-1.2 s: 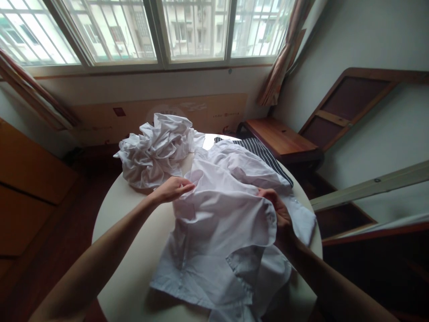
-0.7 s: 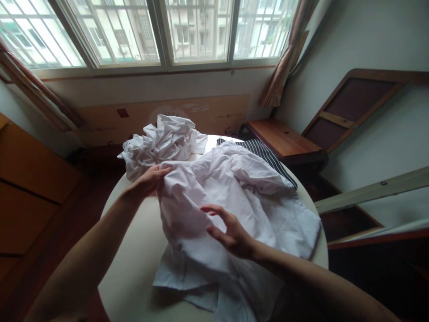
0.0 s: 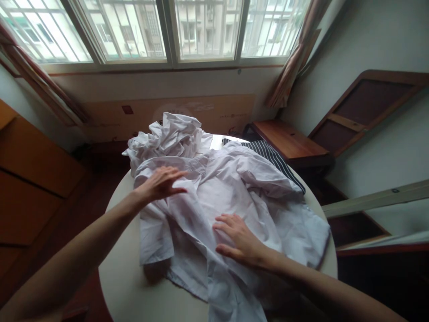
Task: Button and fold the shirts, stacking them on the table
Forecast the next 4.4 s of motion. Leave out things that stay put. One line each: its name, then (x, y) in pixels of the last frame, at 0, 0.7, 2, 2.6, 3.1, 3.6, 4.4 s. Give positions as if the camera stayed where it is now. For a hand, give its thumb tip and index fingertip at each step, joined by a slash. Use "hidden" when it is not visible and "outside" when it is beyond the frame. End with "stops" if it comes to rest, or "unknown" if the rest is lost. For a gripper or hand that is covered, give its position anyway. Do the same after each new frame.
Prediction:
left hand: (183, 186)/(182, 177) (145, 166)/(142, 155) (197, 191)/(199, 188) (191, 207)/(196, 207) (133, 149)/(132, 146) (168, 253)/(187, 245) (181, 174)/(177, 172)
right hand: (215, 253)/(211, 229) (239, 320)/(210, 279) (217, 256)/(235, 197) (223, 224)/(216, 202) (234, 201)/(232, 199) (243, 161)/(247, 154) (243, 157)/(250, 158)

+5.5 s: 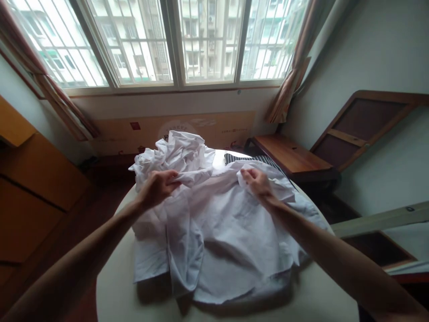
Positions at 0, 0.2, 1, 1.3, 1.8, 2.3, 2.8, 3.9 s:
white button-up shirt: (227, 225) (233, 228) (236, 235) (237, 239) (231, 242) (240, 256) (250, 257) (221, 200)
left hand: (182, 185)/(180, 184) (212, 238)/(221, 234) (190, 314)/(215, 317) outside (148, 248)/(161, 239) (222, 188)/(218, 179) (240, 184)/(239, 182) unknown
right hand: (241, 171)/(239, 176) (215, 211)/(213, 211) (260, 207)/(261, 200) (261, 207)/(263, 199) (254, 213)/(252, 200) (237, 302)/(221, 275) outside/(249, 280) (259, 157)/(266, 145)

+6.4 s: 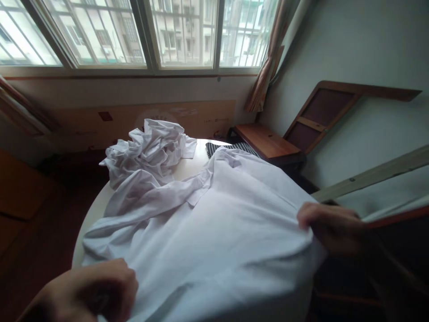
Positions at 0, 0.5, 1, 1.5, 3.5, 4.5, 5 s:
white button-up shirt: (208, 237) (216, 238) (208, 224) (206, 223) (207, 227) (201, 214) (204, 217)
left hand: outside/(126, 316) (183, 200)/(196, 193) (163, 144)/(160, 155) (155, 148)/(153, 147) (155, 176)/(156, 175) (147, 134)/(143, 131) (132, 199)/(128, 198)
right hand: (299, 221)/(302, 235) (254, 193)/(248, 190) (232, 166)/(234, 163) (228, 161)/(231, 161) (245, 172)/(244, 173) (223, 141)/(225, 134) (184, 248)/(173, 223)

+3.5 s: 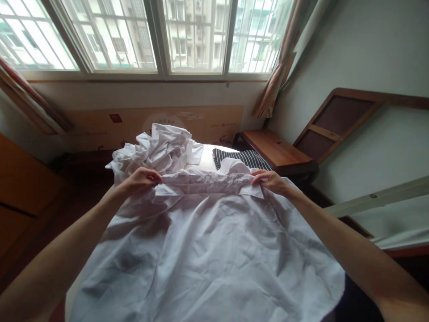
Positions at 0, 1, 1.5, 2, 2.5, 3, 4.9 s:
white button-up shirt: (211, 243) (205, 226) (208, 231) (209, 237) (208, 248) (202, 240) (217, 238)
left hand: (159, 184)/(160, 182) (153, 139)/(150, 137) (134, 206)/(130, 204) (63, 180)/(60, 176) (78, 166)/(84, 171) (42, 139)/(41, 145) outside
right hand: (254, 184)/(253, 184) (231, 148)/(233, 141) (186, 268)/(175, 237) (197, 299)/(181, 260) (176, 200)/(176, 183) (186, 157)/(180, 156) (218, 168)/(209, 161)

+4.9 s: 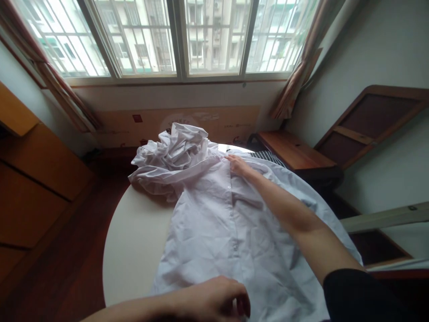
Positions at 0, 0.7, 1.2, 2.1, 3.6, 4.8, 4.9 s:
white button-up shirt: (231, 231) (239, 228) (238, 229) (234, 226) (222, 231) (226, 227) (225, 228)
left hand: outside (229, 311)/(243, 264) (249, 274)/(243, 256) (290, 245)/(284, 231) (227, 191)/(222, 187) (231, 285)/(238, 284) (225, 245)/(233, 241)
right hand: (232, 166)/(224, 159) (265, 209)/(262, 196) (302, 250)/(299, 239) (311, 212)/(312, 211) unknown

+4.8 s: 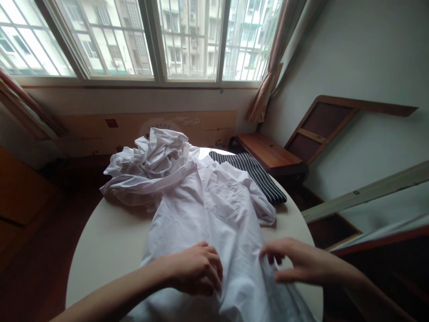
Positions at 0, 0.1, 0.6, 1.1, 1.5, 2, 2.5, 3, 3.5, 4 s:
white button-up shirt: (209, 231) (208, 233) (209, 222) (210, 226) (210, 229) (211, 229) (212, 233) (211, 234) (212, 237) (212, 241)
left hand: (216, 291)/(222, 289) (208, 250)/(216, 245) (154, 157)/(151, 159) (176, 169)/(179, 161) (199, 199)/(198, 187) (196, 174)/(194, 166) (187, 182)/(190, 178) (201, 184)/(193, 177) (204, 176)/(194, 167) (203, 182)/(194, 176)
right hand: (275, 278)/(259, 257) (248, 211)/(244, 199) (243, 161)/(245, 165) (237, 161)/(239, 159) (211, 180)/(211, 171) (211, 173)/(213, 174) (234, 174)/(232, 174) (217, 183)/(214, 183) (233, 174)/(228, 173) (227, 176)/(225, 175)

